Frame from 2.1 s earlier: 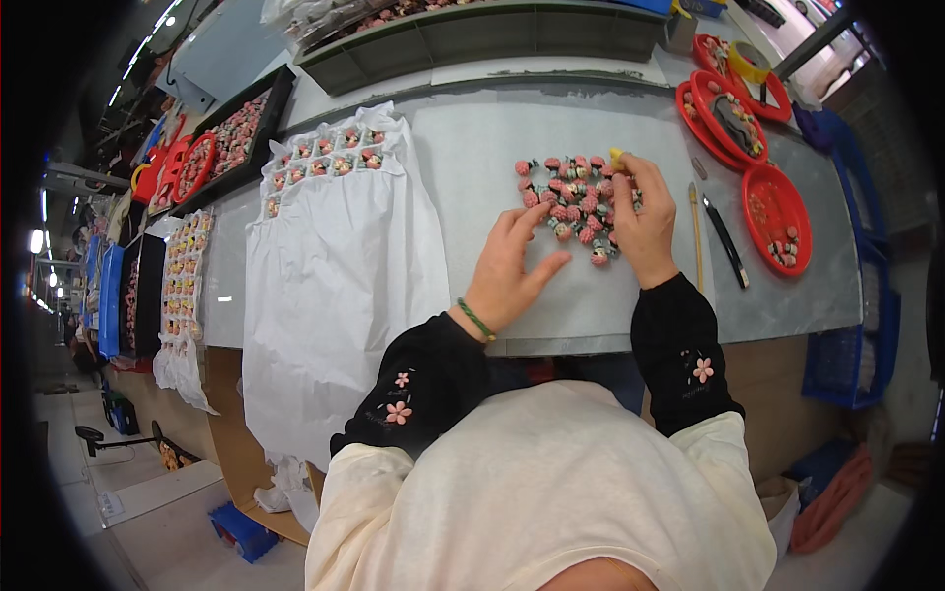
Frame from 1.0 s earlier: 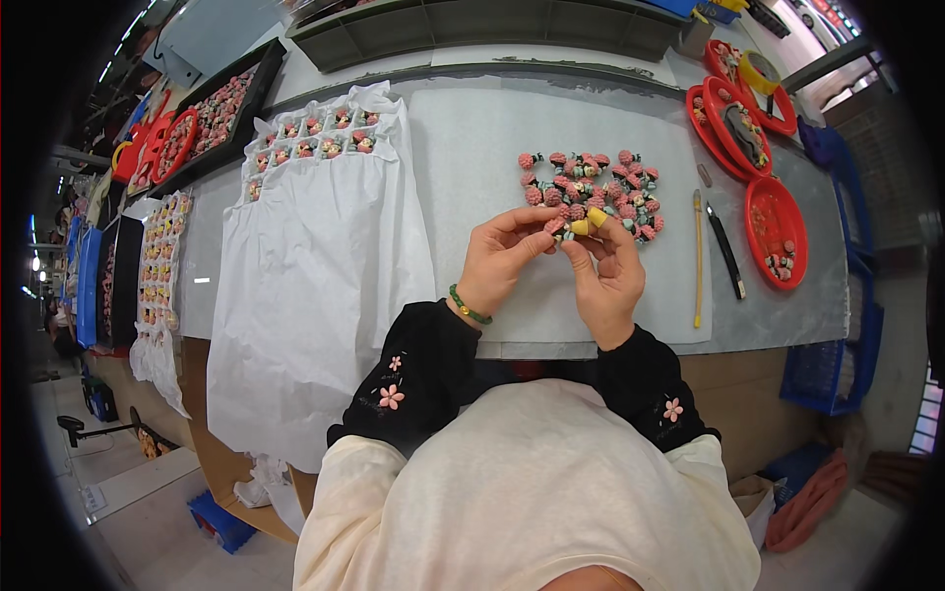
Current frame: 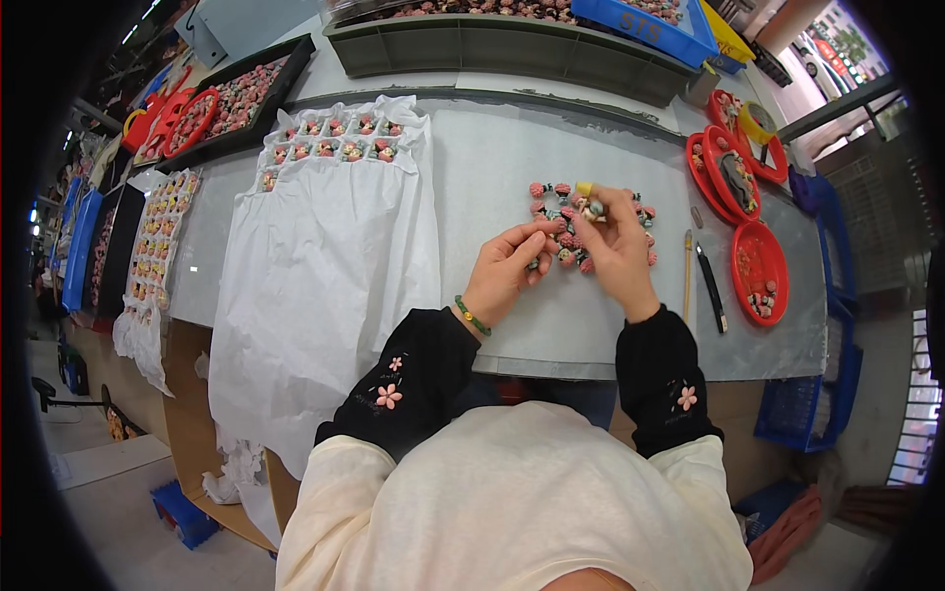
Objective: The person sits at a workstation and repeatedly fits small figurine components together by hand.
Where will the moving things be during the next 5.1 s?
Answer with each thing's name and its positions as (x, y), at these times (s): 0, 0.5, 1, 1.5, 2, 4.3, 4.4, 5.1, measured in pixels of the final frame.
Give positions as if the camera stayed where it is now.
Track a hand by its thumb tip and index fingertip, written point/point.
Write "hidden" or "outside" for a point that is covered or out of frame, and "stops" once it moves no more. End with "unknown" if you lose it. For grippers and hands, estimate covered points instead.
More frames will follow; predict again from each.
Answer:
small pink-capped figurine: (533, 262) (514, 247) (528, 243) (505, 194) (455, 96) (292, 182) stops
small pink-capped figurine: (592, 208) (554, 243) (556, 244) (556, 243) (480, 76) (293, 176) stops
small pink-capped figurine: hidden hidden hidden hidden hidden (555, 231) (555, 231) (515, 236)
left hand: (538, 234)/(557, 226) (541, 245)/(544, 232) (538, 245)/(544, 219) (556, 258)/(561, 221) (502, 96)/(500, 63) (543, 226)/(554, 222) (542, 225)/(553, 220) (511, 203)/(532, 198)
right hand: (576, 226)/(583, 192) (552, 259)/(561, 238) (562, 258)/(580, 231) (562, 256)/(569, 242) (601, 246)/(589, 234) (563, 246)/(569, 235) (560, 246)/(568, 234) (556, 203)/(558, 180)

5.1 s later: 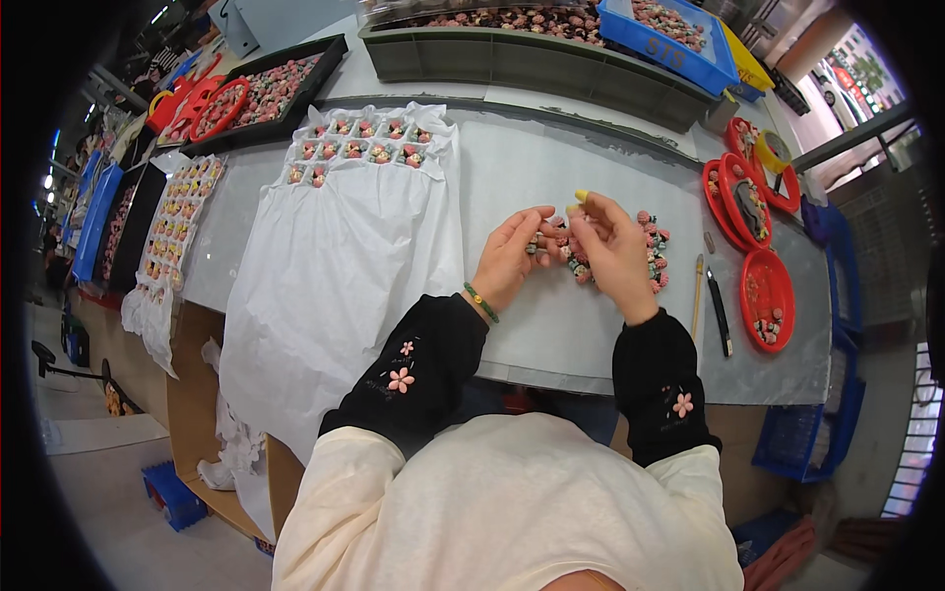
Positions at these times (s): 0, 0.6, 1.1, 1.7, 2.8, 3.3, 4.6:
small pink-capped figurine: (534, 248) (544, 242) (547, 233) (567, 189) hidden hidden hidden
small pink-capped figurine: (577, 213) (574, 247) (576, 261) (574, 199) hidden (343, 175) (343, 175)
small pink-capped figurine: hidden hidden hidden hidden hidden (560, 244) (520, 282)
left hand: (533, 216)/(553, 213) (563, 244)/(572, 232) (547, 229)/(561, 215) (571, 207)/(566, 167) (374, 177)/(348, 148) (556, 233)/(556, 234) (524, 243)/(535, 249)
right hand: (576, 219)/(580, 197) (576, 261)/(584, 246) (582, 260)/(591, 248) (621, 248)/(601, 237) (566, 234)/(575, 208) (563, 249)/(574, 219) (553, 247)/(564, 217)

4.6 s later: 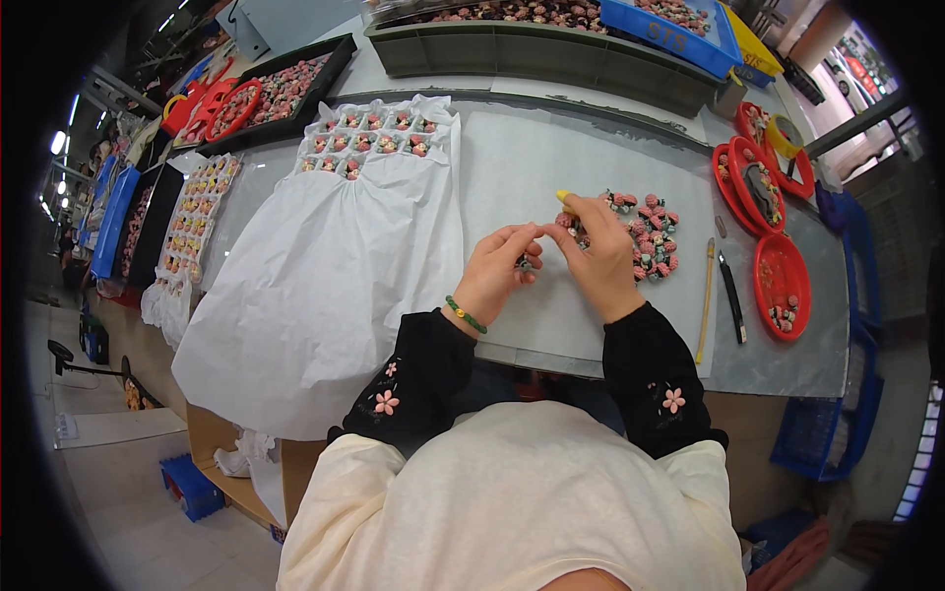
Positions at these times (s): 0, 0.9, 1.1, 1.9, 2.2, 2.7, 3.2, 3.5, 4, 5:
small pink-capped figurine: (526, 266) (536, 241) (531, 232) (547, 237) (552, 230) (541, 254) (365, 147) (371, 150) (452, 195) hidden
small pink-capped figurine: (567, 223) (567, 241) (570, 241) (574, 241) (570, 242) (558, 248) (378, 161) (379, 164) stops
left hand: (529, 227)/(541, 233) (548, 246)/(555, 222) (539, 235)/(543, 212) (558, 242)/(562, 225) (553, 237)/(559, 213) (557, 267)/(561, 219) (392, 170)/(379, 153) (405, 174)/(372, 152) outside outside
right hand: (558, 231)/(567, 201) (574, 258)/(582, 237) (573, 258)/(586, 231) (578, 257)/(596, 229) (577, 256)/(586, 235) (612, 240)/(584, 238) (606, 240)/(579, 240) (604, 241)/(578, 240) (601, 239)/(575, 238) (601, 234)/(580, 233)

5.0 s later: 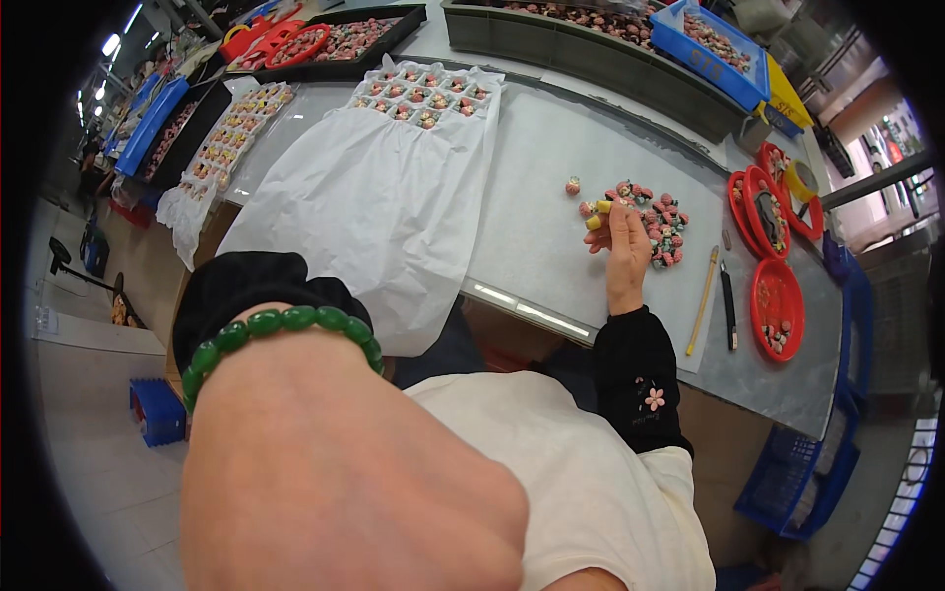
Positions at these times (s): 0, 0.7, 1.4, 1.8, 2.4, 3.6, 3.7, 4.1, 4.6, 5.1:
small pink-capped figurine: (573, 186) (582, 187) (566, 254) hidden hidden (535, 224) (533, 226) (542, 215) (544, 205) (509, 173)
small pink-capped figurine: (588, 208) (588, 208) (588, 208) (588, 208) (588, 208) (593, 206) (584, 198) (571, 219) (569, 226) (523, 167)
left hand: outside (550, 273)/(551, 266) (573, 227)/(584, 224) (531, 213)/(539, 202) (511, 326)/(525, 309) (541, 199)/(549, 204) (544, 197)/(550, 207) (566, 219)/(576, 212) (551, 206)/(559, 197) (522, 177)/(527, 147)
right hand: (618, 210)/(599, 208) (574, 185)/(577, 180) (589, 249)/(602, 231) (613, 215)/(619, 203) (609, 216)/(616, 203) (589, 212)/(594, 187) (576, 212)/(583, 187) (571, 236)/(584, 212) (577, 229)/(588, 217) (591, 213)/(575, 213)

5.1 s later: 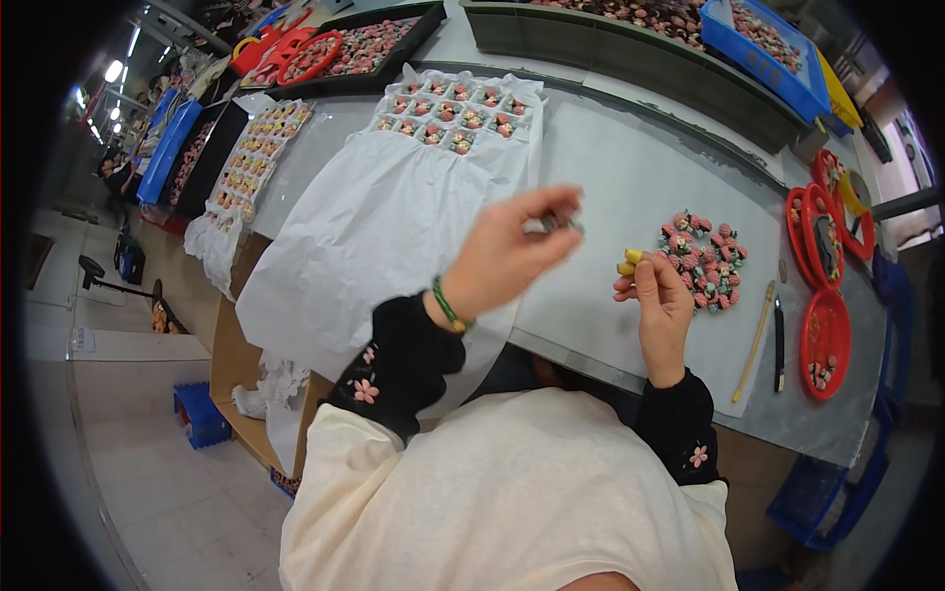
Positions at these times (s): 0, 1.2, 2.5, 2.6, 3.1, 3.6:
small pink-capped figurine: (565, 219) hidden (484, 138) stops
small pink-capped figurine: hidden (678, 240) (633, 251) (633, 252) (638, 249) (611, 253)
left hand: (564, 229)/(568, 188) (501, 163)/(479, 126) (620, 240)/(630, 229) (620, 242)/(630, 229) (624, 245)/(637, 229) (614, 232)/(631, 228)
right hand: (643, 265)/(624, 259) (683, 248)/(686, 234) (639, 265)/(657, 247) (636, 267)/(655, 248) (639, 269)/(660, 249) (679, 214)/(683, 197)

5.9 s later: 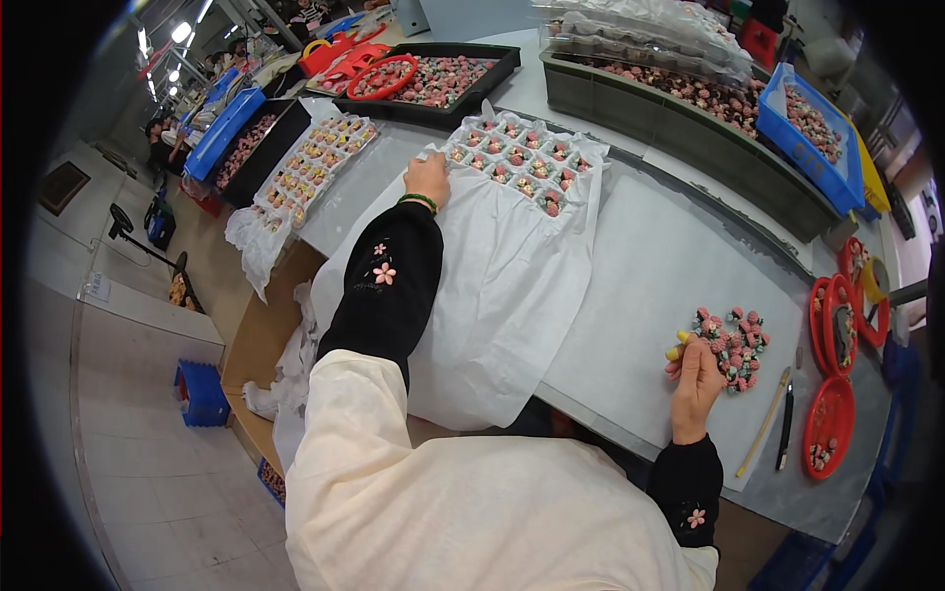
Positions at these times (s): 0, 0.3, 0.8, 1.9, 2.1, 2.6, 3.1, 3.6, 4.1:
small pink-capped figurine: hidden hidden hidden (670, 332) (665, 347) (651, 351) (630, 350) (637, 337) (647, 322)
small pink-capped figurine: hidden hidden hidden hidden hidden hidden (684, 324) (663, 345) (655, 355)
left hand: (451, 173)/(442, 165) (469, 174)/(440, 157) (490, 171)/(459, 154) (656, 328)/(664, 316) (655, 338)/(660, 333) (650, 337)/(661, 328) (653, 320)/(658, 331) (656, 350)/(668, 332) (648, 332)/(656, 313)
right hand: (694, 346)/(680, 338) (693, 342)/(679, 334) (689, 349)/(678, 343) (677, 334)/(680, 315) (668, 352)/(679, 336) (662, 359)/(676, 348) (680, 331)/(692, 307) (665, 354)/(689, 331) (665, 356)/(673, 343)

